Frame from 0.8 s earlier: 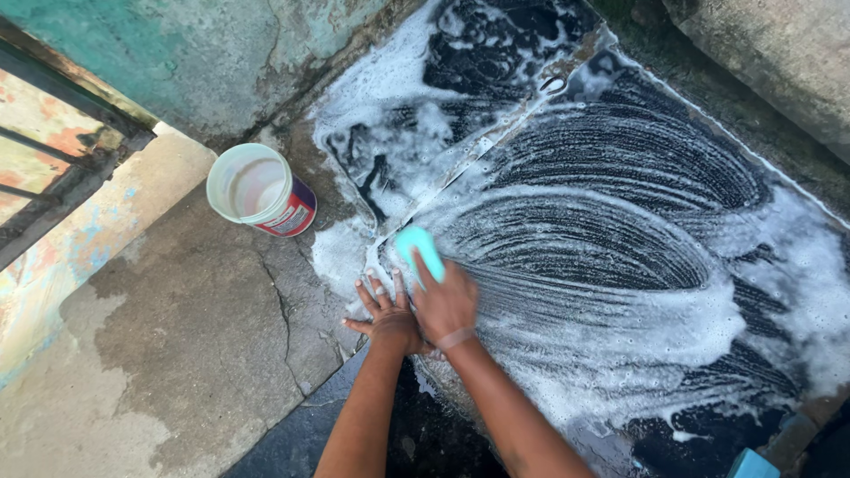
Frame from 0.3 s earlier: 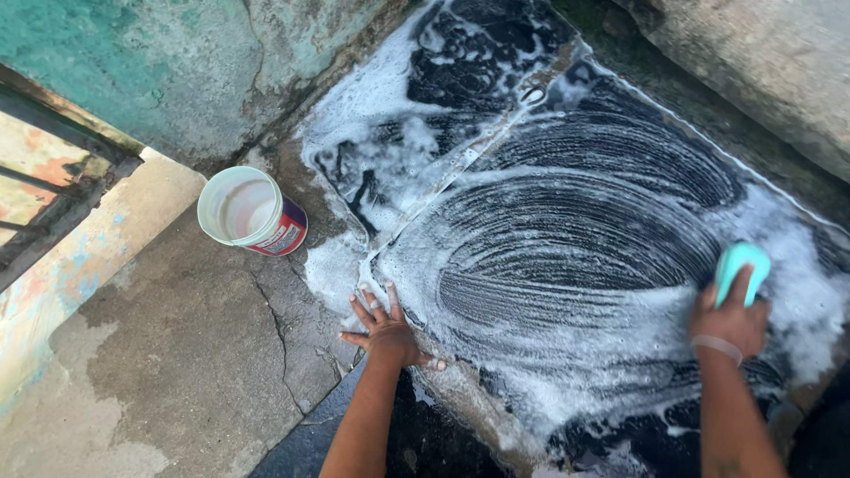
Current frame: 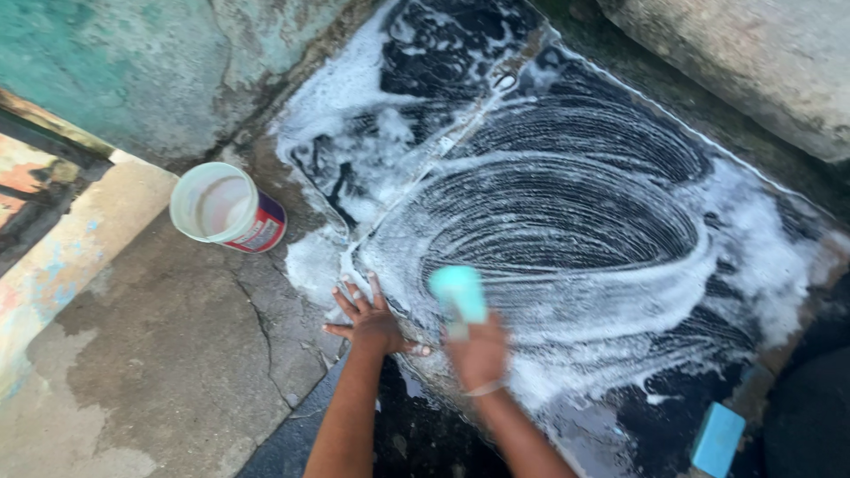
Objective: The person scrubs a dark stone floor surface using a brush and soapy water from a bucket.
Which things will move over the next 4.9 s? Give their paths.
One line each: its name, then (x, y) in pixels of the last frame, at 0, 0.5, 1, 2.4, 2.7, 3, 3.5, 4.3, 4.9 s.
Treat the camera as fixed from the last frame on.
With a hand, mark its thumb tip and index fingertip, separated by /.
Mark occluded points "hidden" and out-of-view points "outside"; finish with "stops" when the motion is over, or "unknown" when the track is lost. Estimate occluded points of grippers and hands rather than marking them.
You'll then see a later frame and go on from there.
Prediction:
turquoise scrub brush: (460, 297) (691, 324) (686, 253) (432, 166) (476, 103) (718, 146) (452, 189) (516, 281) (649, 289)
left hand: (429, 351)/(371, 277) (441, 293)/(397, 255) (455, 256)/(432, 217) (463, 247)/(434, 213) (466, 246)/(434, 215) (466, 247)/(436, 212) (461, 248)/(433, 213) (456, 258)/(429, 224) (452, 277)/(423, 247)
right hand: (463, 323)/(469, 309) (648, 337)/(684, 324) (659, 274)/(679, 289) (441, 197)/(448, 180) (478, 127)/(499, 121) (689, 171)/(720, 136) (460, 213)/(466, 192) (518, 317)/(536, 305) (616, 309)/(642, 317)

